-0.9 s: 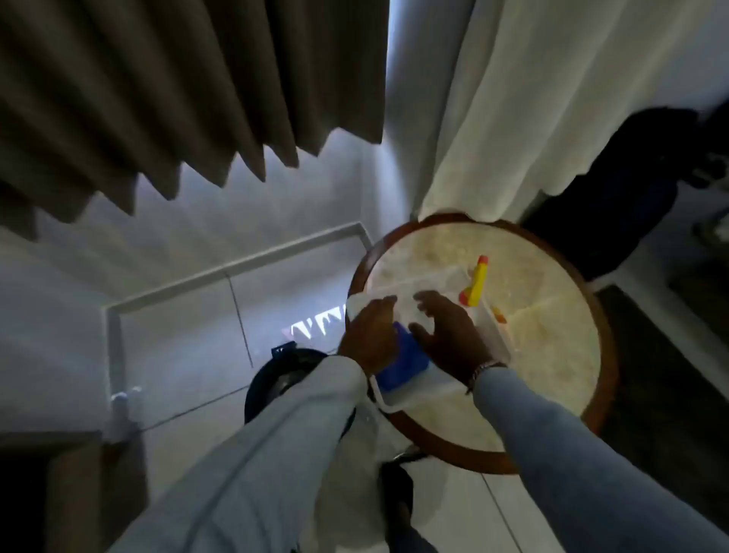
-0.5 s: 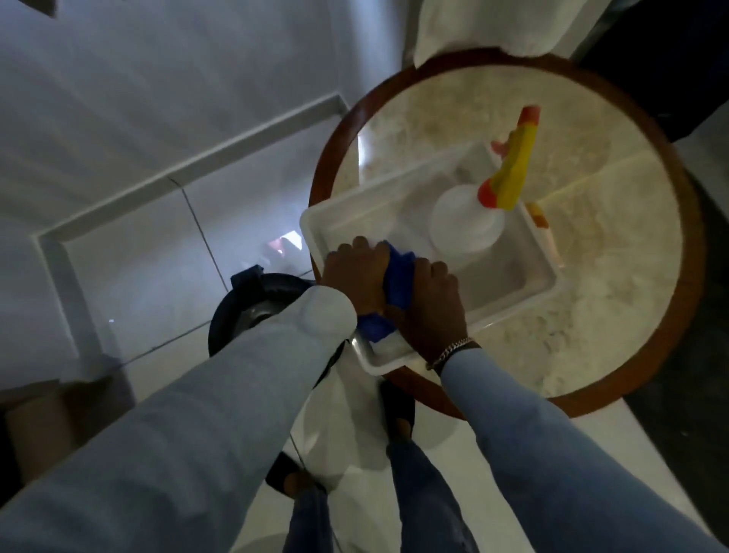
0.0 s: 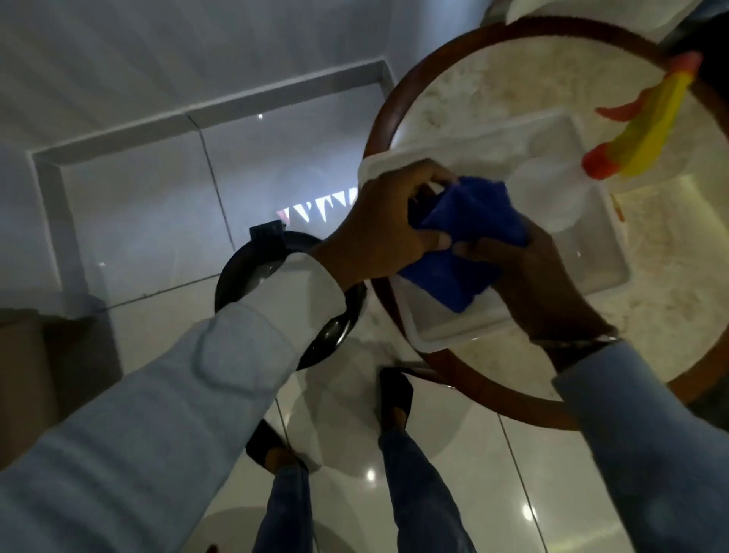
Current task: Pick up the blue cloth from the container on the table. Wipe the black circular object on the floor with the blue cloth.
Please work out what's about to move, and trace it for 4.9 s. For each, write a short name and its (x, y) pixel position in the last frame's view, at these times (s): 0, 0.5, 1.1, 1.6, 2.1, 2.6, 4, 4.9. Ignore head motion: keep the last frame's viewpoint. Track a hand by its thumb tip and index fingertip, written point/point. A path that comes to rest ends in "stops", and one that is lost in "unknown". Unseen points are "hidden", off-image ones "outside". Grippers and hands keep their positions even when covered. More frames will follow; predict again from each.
blue cloth: (465, 234) (295, 263) (288, 270) (291, 269) (292, 266) (277, 268) (272, 291) (294, 298)
left hand: (454, 232)/(452, 182) (233, 273)/(197, 228) (263, 337)/(245, 266) (263, 334)/(249, 268) (263, 330)/(247, 268) (264, 329)/(246, 268) stops
right hand: (453, 249)/(461, 215) (297, 270)/(296, 261) (272, 284)/(307, 240) (270, 282)/(306, 242) (281, 283)/(300, 254) (268, 292)/(271, 260) (265, 311)/(257, 294) (288, 316)/(280, 299)

